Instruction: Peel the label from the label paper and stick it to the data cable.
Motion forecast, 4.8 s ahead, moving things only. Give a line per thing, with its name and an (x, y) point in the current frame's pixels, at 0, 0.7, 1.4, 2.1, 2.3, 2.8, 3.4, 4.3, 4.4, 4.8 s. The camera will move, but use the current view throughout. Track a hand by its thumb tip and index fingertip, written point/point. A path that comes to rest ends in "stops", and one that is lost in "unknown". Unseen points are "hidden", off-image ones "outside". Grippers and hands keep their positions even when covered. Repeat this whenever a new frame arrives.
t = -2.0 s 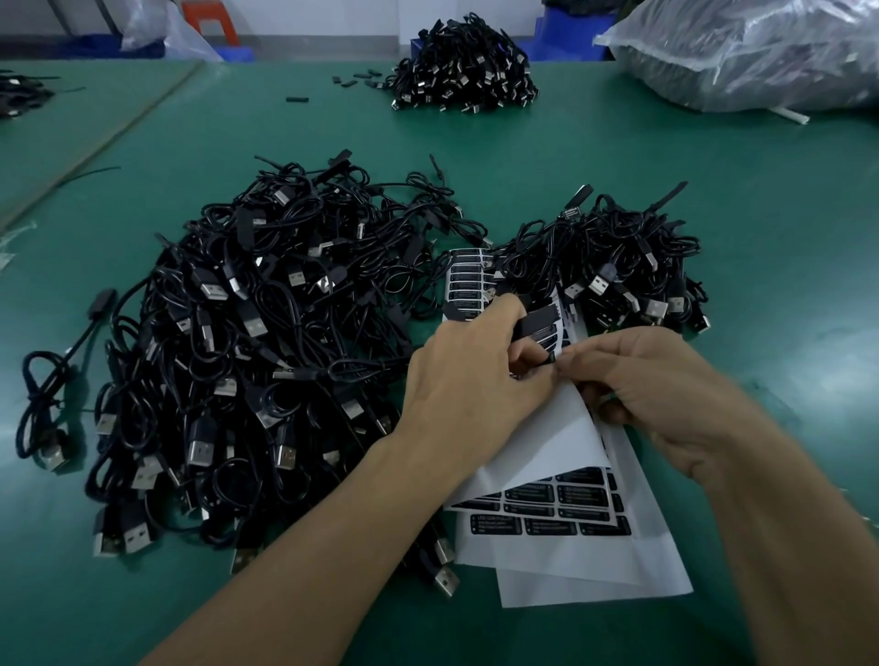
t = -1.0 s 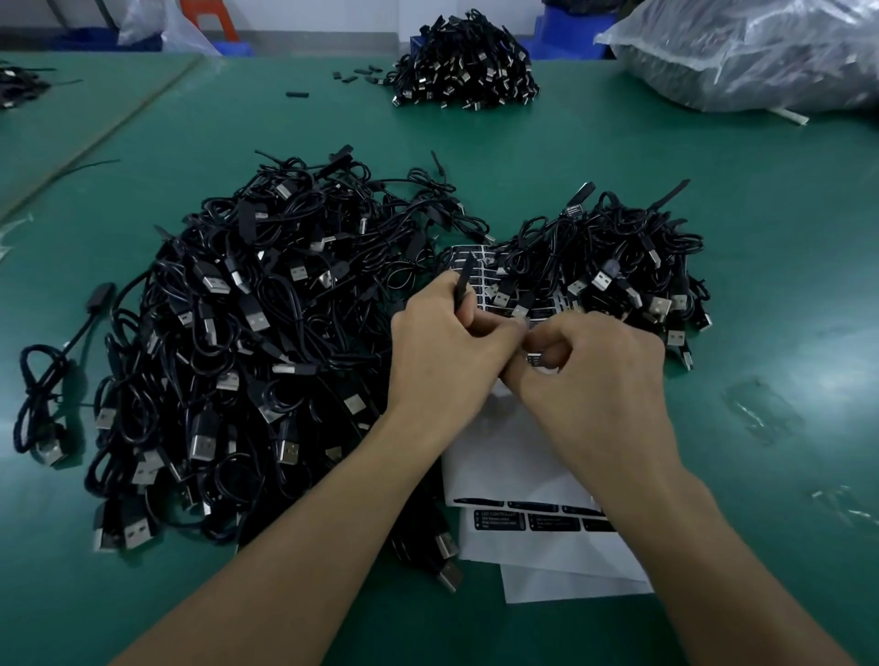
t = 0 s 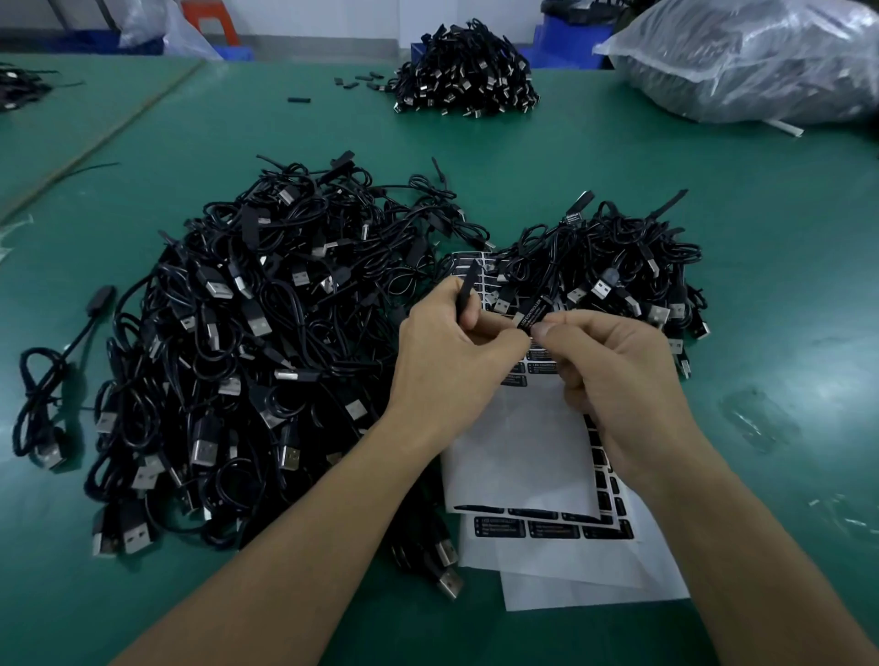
black USB data cable: (467, 287) (477, 292) (529, 313) (535, 311) (536, 313) (536, 313) (538, 315) (534, 322) (535, 324) (554, 311)
small black printed label: (533, 317) (536, 327) (555, 291) (546, 302) (546, 304) (543, 306) (544, 309) (544, 314) (546, 313) (557, 308)
left hand: (514, 341)/(470, 328) (515, 320)/(480, 340) (560, 318)/(552, 314) (530, 333)/(538, 318) (528, 338)/(535, 323) (528, 340)/(531, 322) (531, 338)/(535, 327) (524, 341)/(541, 341) stops
right hand: (533, 331)/(529, 339) (542, 321)/(537, 335) (550, 300)/(548, 304) (546, 306)/(540, 310) (543, 306)/(542, 315) (544, 307)/(543, 319) (545, 308)/(542, 316) (537, 312)/(546, 324) (535, 309)/(551, 322) (534, 308)/(552, 295)

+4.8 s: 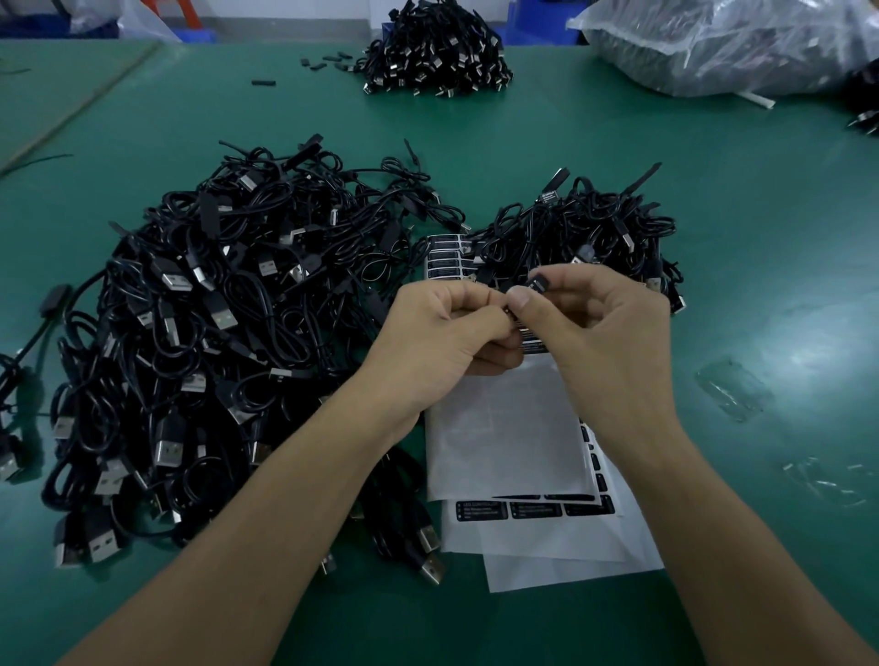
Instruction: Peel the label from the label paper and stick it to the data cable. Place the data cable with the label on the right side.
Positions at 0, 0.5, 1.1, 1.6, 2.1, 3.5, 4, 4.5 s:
black USB data cable: (530, 290) (517, 305) (439, 293) (427, 311) (591, 199) (594, 213) stops
black USB data cable: hidden hidden hidden hidden hidden hidden (235, 213) (337, 157)
small black printed label: (533, 287) (497, 241) (439, 164) hidden hidden hidden hidden hidden
left hand: (504, 327)/(522, 325) (532, 325)/(510, 329) (457, 173)/(471, 224) (313, 154)/(350, 176) (316, 199)/(352, 202) (217, 252)/(234, 194) (263, 253)/(229, 212) (348, 159)/(342, 156)
right hand: (509, 287)/(527, 273) (522, 274)/(516, 301) (380, 401)/(402, 330) (434, 335)/(427, 345) (602, 184)/(590, 222) (550, 293)/(539, 295) (548, 297)/(535, 298) (543, 294)/(530, 295)

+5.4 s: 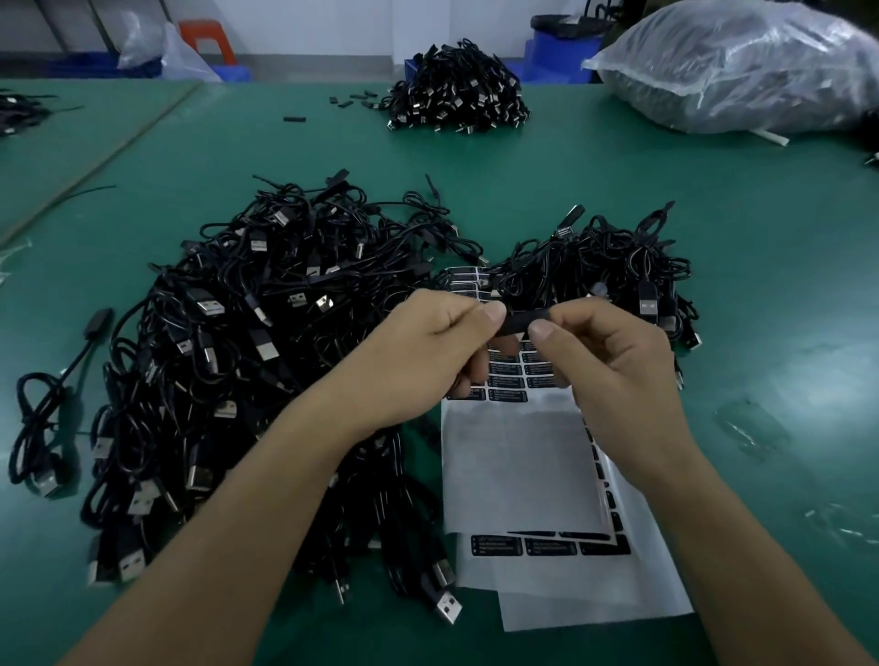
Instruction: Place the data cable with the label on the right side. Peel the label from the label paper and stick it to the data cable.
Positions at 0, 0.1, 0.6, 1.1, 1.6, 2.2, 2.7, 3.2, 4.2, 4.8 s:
black USB data cable: (516, 321) (520, 322) (508, 342) (493, 332) (491, 328) (487, 328) (480, 329) (496, 342) (425, 300) (441, 305)
small black printed label: (507, 395) (507, 395) (507, 395) (507, 395) (506, 391) (507, 387) (517, 383) (518, 384) (487, 363) (502, 366)
left hand: (502, 301)/(499, 377) (502, 314)/(511, 379) (481, 345)/(496, 382) (518, 406)/(488, 373) (529, 410)/(476, 366) (536, 399)/(476, 367) (519, 395)/(460, 367) (518, 386)/(479, 377) (478, 345)/(427, 335) (499, 346)/(442, 344)
right hand: (532, 325)/(532, 344) (533, 324)/(528, 345) (580, 330)/(585, 344) (585, 323)/(571, 340) (537, 392)/(547, 348) (521, 392)/(536, 353) (513, 386)/(537, 356) (519, 386)/(543, 357) (490, 370)/(517, 379) (499, 368)/(501, 393)

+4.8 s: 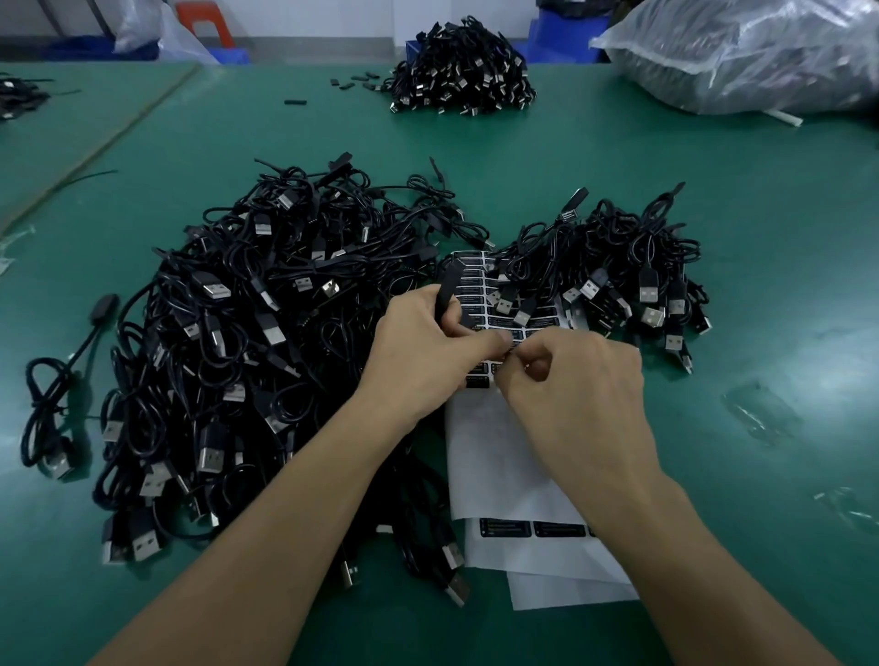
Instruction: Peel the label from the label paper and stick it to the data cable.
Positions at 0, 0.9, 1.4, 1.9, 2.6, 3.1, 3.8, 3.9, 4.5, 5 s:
black USB data cable: (448, 288) (469, 386) stops
small black printed label: (510, 350) (531, 305) (523, 303) (517, 296) (527, 306) (532, 310) (528, 309) (528, 308) (525, 313) (525, 316)
left hand: (506, 330)/(449, 328) (512, 338)/(515, 328) (515, 323)/(513, 330) (507, 310)/(507, 321) (518, 326)/(519, 331) (520, 355)/(509, 322) (511, 344)/(522, 338) (512, 344)/(522, 337) (515, 351)/(517, 335) (515, 352)/(514, 336)
right hand: (506, 352)/(508, 377) (536, 310)/(531, 312) (526, 309)/(521, 309) (533, 306)/(542, 291) (536, 310)/(526, 323) (538, 308)/(531, 329) (533, 312)/(523, 325) stops

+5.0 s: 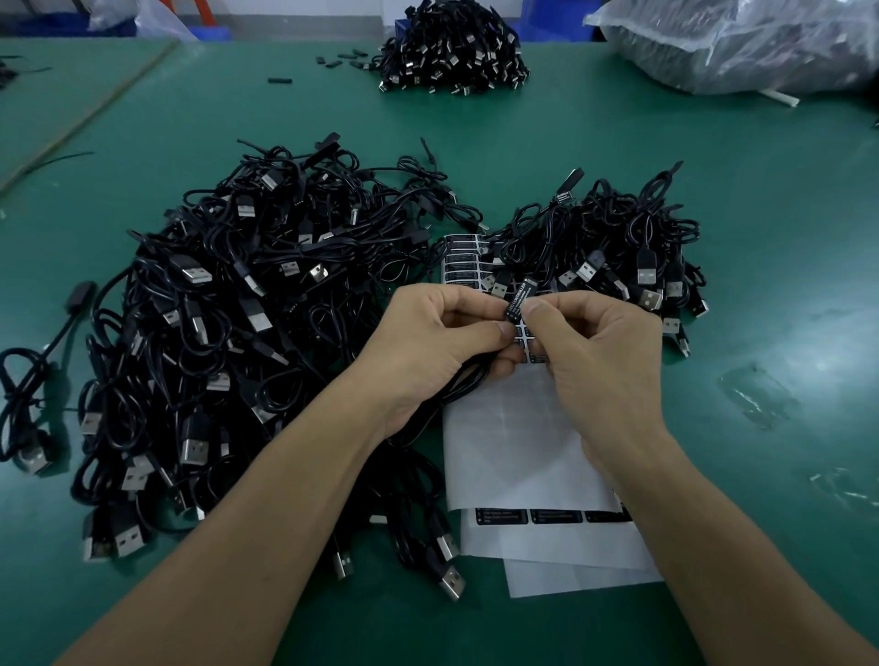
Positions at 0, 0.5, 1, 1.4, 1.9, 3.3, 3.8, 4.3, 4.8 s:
right hand: (526, 295)/(517, 305) (527, 303)/(521, 315) (528, 302)/(523, 314) (530, 301)/(524, 318) (530, 300)/(524, 319) (533, 307)/(526, 324) (532, 307)/(528, 329) (530, 302)/(528, 325) (524, 287)/(531, 293)

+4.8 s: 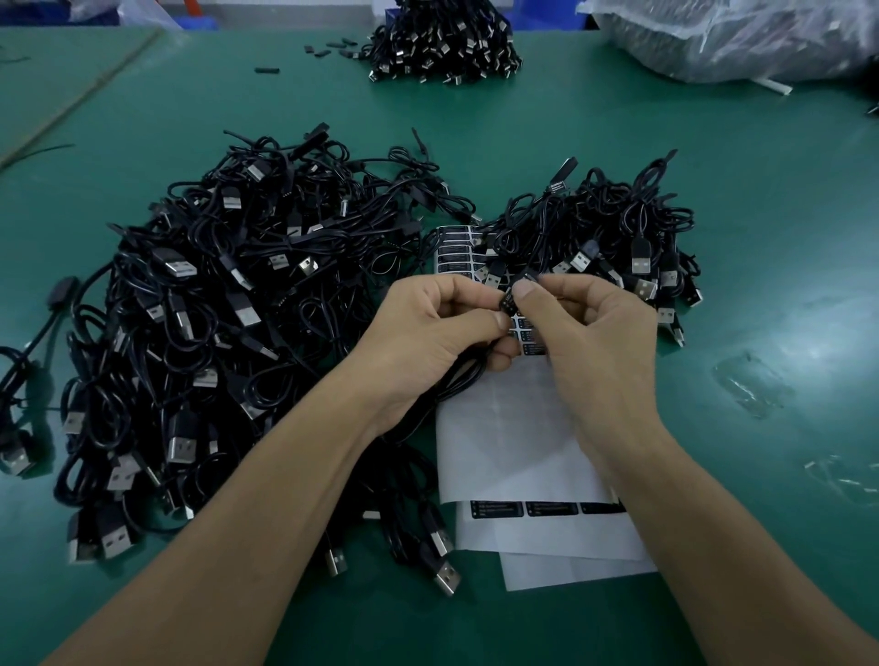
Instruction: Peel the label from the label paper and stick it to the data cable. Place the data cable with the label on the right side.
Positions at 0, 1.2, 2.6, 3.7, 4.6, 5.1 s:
black USB data cable: (461, 371) (463, 311) (615, 202) stops
black USB data cable: hidden hidden hidden (462, 267) (492, 297) (481, 286)
small black printed label: (516, 293) (482, 212) hidden hidden hidden hidden
left hand: (503, 325)/(507, 315) (482, 233)/(481, 270) (323, 264)/(313, 205) (392, 230)/(422, 289) (476, 291)/(456, 345) (465, 279)/(454, 336)
right hand: (519, 278)/(526, 285) (424, 359)/(431, 357) (555, 301)/(538, 298) (526, 316)/(517, 299) (588, 289)/(578, 287) (615, 271)/(597, 271)

